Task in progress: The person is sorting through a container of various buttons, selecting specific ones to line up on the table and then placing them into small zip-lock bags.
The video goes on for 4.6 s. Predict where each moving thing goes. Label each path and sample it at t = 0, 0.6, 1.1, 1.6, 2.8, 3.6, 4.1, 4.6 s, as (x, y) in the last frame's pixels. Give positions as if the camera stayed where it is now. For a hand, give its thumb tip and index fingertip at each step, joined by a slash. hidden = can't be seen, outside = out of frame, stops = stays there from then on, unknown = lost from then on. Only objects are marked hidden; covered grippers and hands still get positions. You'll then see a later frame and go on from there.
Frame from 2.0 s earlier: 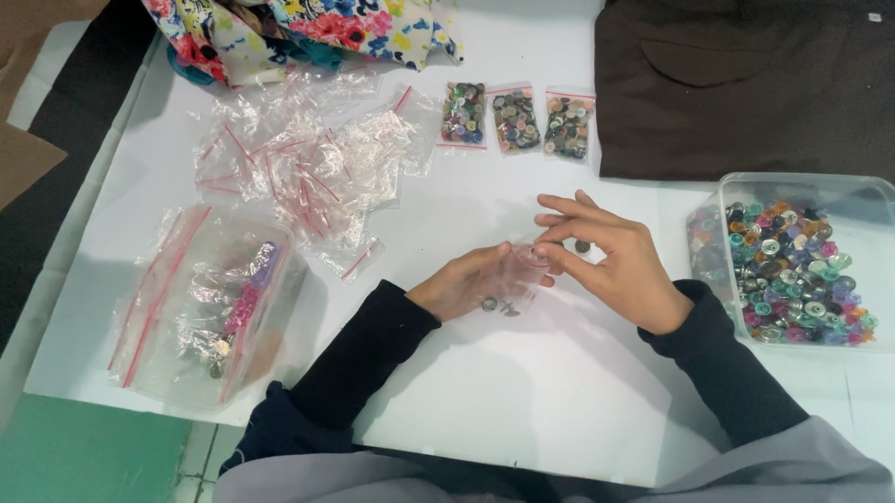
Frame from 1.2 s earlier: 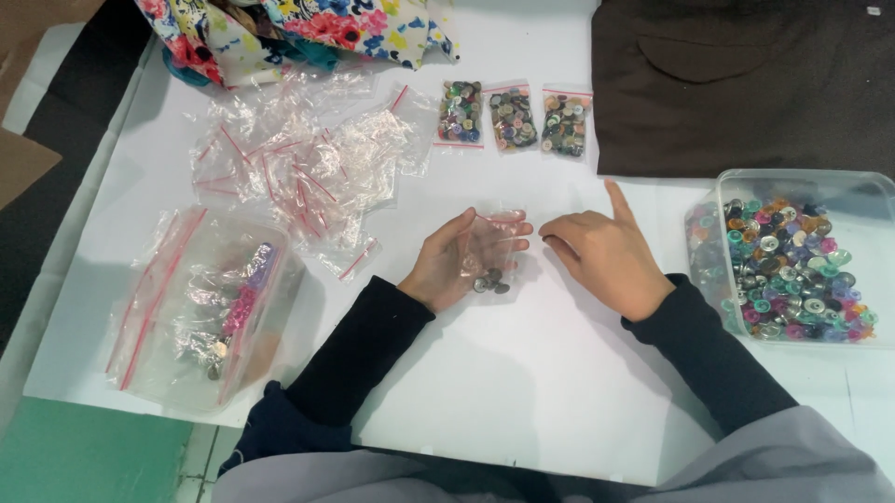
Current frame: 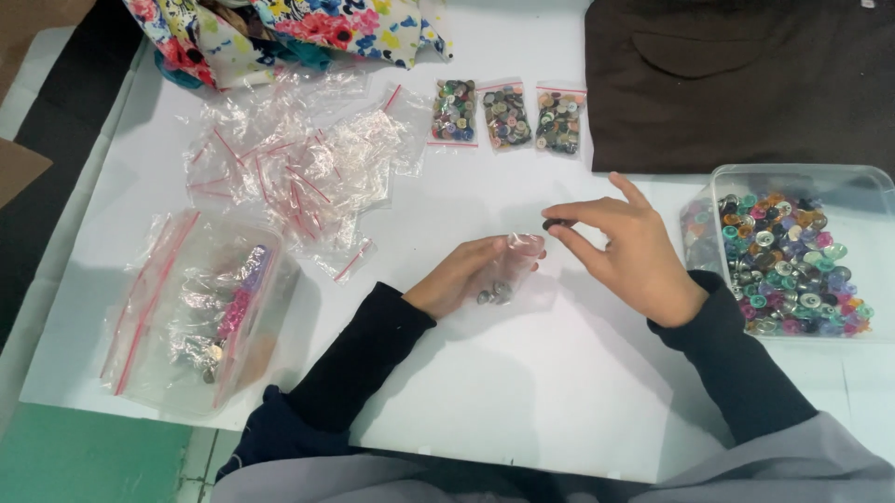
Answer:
small zip-lock bag of dark metallic buttons: (505, 272) (501, 270) (504, 281) (493, 254) (501, 219) (505, 223) (516, 226) (522, 228)
dark metallic button: (564, 240) (548, 242) (531, 243) hidden hidden hidden hidden hidden
left hand: (505, 233)/(538, 248) (492, 224)/(531, 245) (511, 240)/(545, 262) (467, 209)/(513, 217) (507, 244)/(506, 219) (517, 253)/(513, 244) (524, 257)/(514, 258) (519, 257)/(511, 258)
right hand: (555, 233)/(546, 216) (614, 254)/(607, 251) (534, 258)/(521, 234) (527, 245)/(533, 191) (520, 255)/(518, 221) (523, 248)/(515, 236) (512, 257)/(513, 244) (528, 233)/(522, 234)

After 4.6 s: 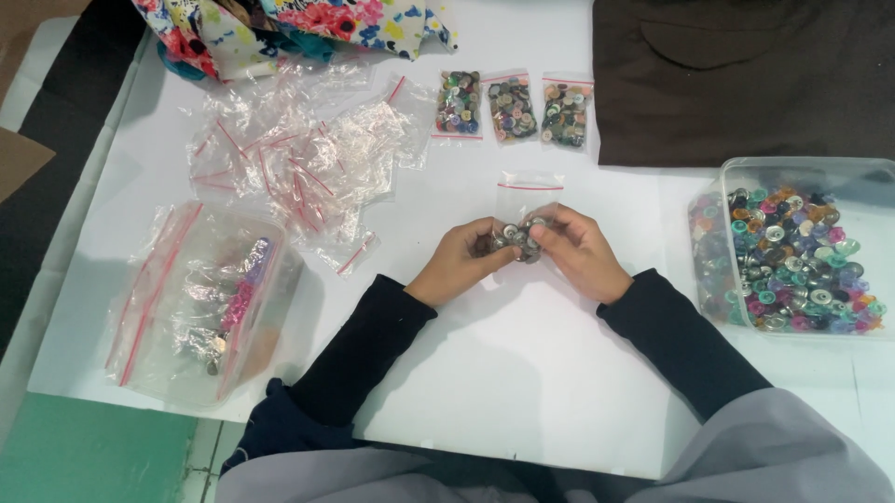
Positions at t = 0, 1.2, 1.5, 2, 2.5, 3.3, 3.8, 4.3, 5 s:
small zip-lock bag of dark metallic buttons: (524, 221) (528, 239) (528, 232) (519, 230) (515, 229) (525, 244) (515, 257) (517, 263) (514, 277)
left hand: (521, 250)/(513, 251) (523, 261)/(515, 256) (525, 256)/(514, 242) (515, 237)/(514, 232) (518, 238)/(512, 223) (523, 263)/(517, 251) (502, 225)/(502, 234) (506, 227)/(501, 237) (514, 238)/(498, 250)
right hand: (530, 226)/(524, 226) (526, 243)/(519, 236) (530, 237)/(523, 229) (522, 249)/(521, 238) (533, 230)/(530, 234) (533, 233)/(525, 228) (533, 223)/(531, 242) (536, 223)/(536, 247) (526, 234)/(524, 250)

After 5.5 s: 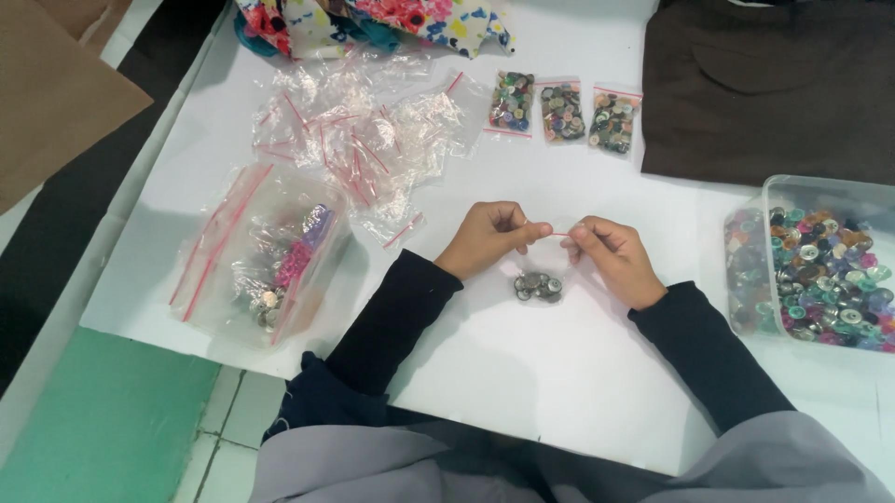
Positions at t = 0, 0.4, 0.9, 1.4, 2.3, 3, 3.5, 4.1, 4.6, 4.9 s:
small zip-lock bag of dark metallic buttons: (543, 264) (522, 282) (411, 241) (246, 225) (300, 210) (296, 223) (301, 220) (307, 215) stops
left hand: (547, 228)/(531, 239) (514, 263)/(500, 272) (391, 281)/(358, 239) (229, 252)/(221, 251) (312, 237)/(306, 237) (279, 233)/(272, 222) (281, 237)/(263, 205) (430, 258)/(426, 239) (555, 259)/(558, 233) (666, 261)/(682, 222)
right hand: (577, 224)/(569, 251) (521, 306)/(527, 293) (427, 260)/(425, 227) (249, 223)/(240, 199) (290, 231)/(307, 234) (294, 232)/(304, 230) (312, 235)/(299, 214) (455, 247)/(445, 224) (564, 258)/(568, 233) (682, 260)/(693, 222)

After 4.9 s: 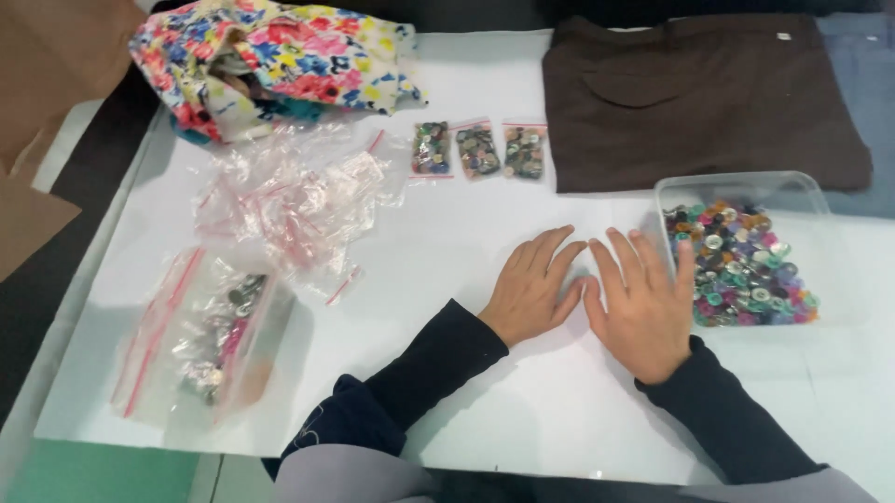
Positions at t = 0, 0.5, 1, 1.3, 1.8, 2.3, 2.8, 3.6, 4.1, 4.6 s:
left hand: (581, 280)/(584, 242) (686, 288)/(720, 227) (678, 277)/(701, 240) (737, 264)/(721, 237) (746, 223)/(755, 209) (748, 222)/(768, 209) (751, 220)/(764, 193) (714, 245)/(728, 234) (732, 252)/(727, 245) (746, 198)/(729, 206)
right hand: (592, 277)/(591, 242) (692, 293)/(723, 223) (705, 295)/(719, 244) (730, 282)/(734, 236) (762, 238)/(766, 216) (768, 239)/(764, 219) (754, 249)/(752, 235) (762, 257)/(744, 228) (745, 264)/(737, 252) (837, 218)/(845, 204)

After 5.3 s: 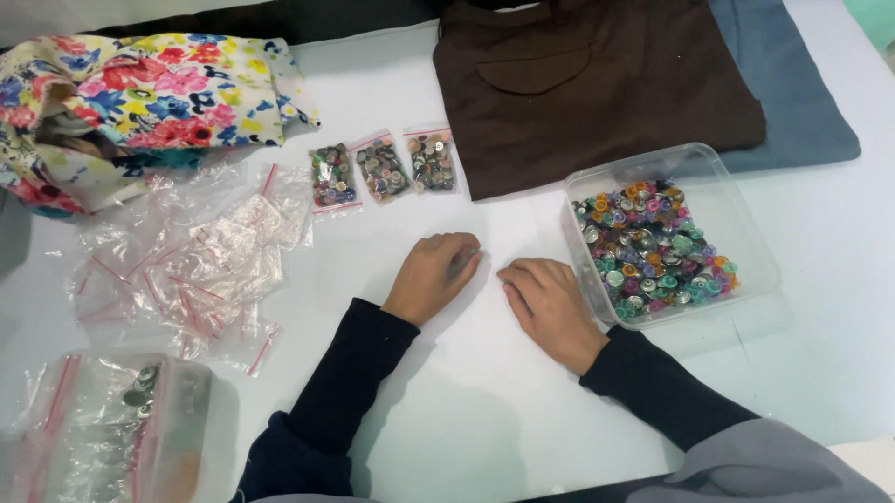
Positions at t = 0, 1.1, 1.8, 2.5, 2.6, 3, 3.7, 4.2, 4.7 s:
translucent teal button: hidden hidden hidden hidden hidden (473, 230) (422, 262) (390, 281) (389, 282)
translucent teal button: hidden hidden hidden hidden (630, 244) hidden hidden (422, 269) (427, 272)
left hand: (478, 259)/(478, 247) (467, 275)/(467, 258) (603, 262)/(606, 255) (601, 260)/(591, 259) (607, 248)/(598, 248) (482, 231)/(478, 230) (400, 275)/(402, 265) (394, 287)/(394, 279) (389, 290)/(390, 277)
right hand: (504, 285)/(499, 275) (496, 266)/(493, 245) (634, 268)/(624, 253) (613, 266)/(619, 252) (627, 254)/(630, 244) (642, 233)/(639, 233) (420, 280)/(416, 275) stops

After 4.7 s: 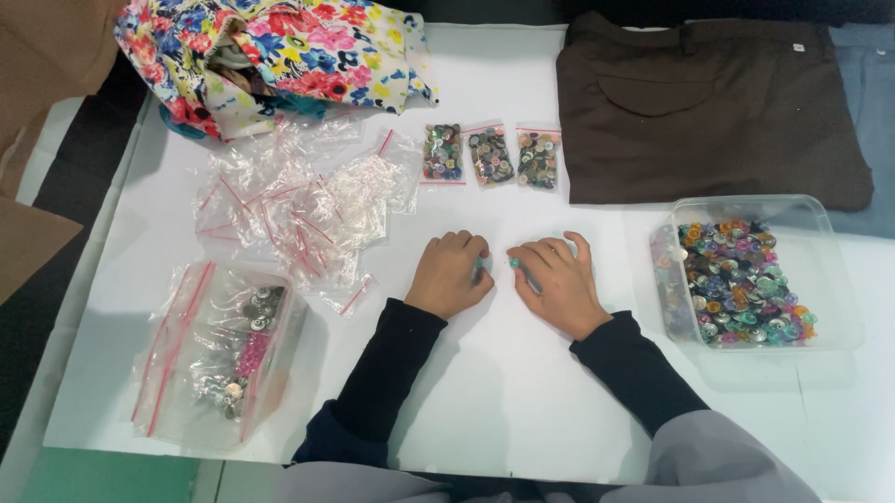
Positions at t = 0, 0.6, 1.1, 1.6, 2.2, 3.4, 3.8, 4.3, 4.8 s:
translucent teal button: hidden hidden hidden hidden hidden (748, 254) (578, 272) (547, 277) (560, 281)
translucent teal button: hidden hidden hidden hidden hidden (800, 268) (697, 301) (595, 278) (601, 279)
left hand: (482, 270)/(483, 258) (520, 272)/(530, 247) (747, 335)/(732, 307) (699, 276)/(689, 290) (700, 302)/(706, 286) (749, 264)/(760, 247) (581, 276)/(580, 267) (557, 286)/(544, 275) (579, 287)/(560, 276)
right hand: (515, 268)/(510, 256) (595, 300)/(598, 276) (727, 330)/(734, 280) (746, 296)/(734, 271) (766, 290)/(761, 261) (792, 272)/(799, 260) (684, 307)/(693, 297) (594, 284)/(602, 263) (599, 291)/(616, 269)

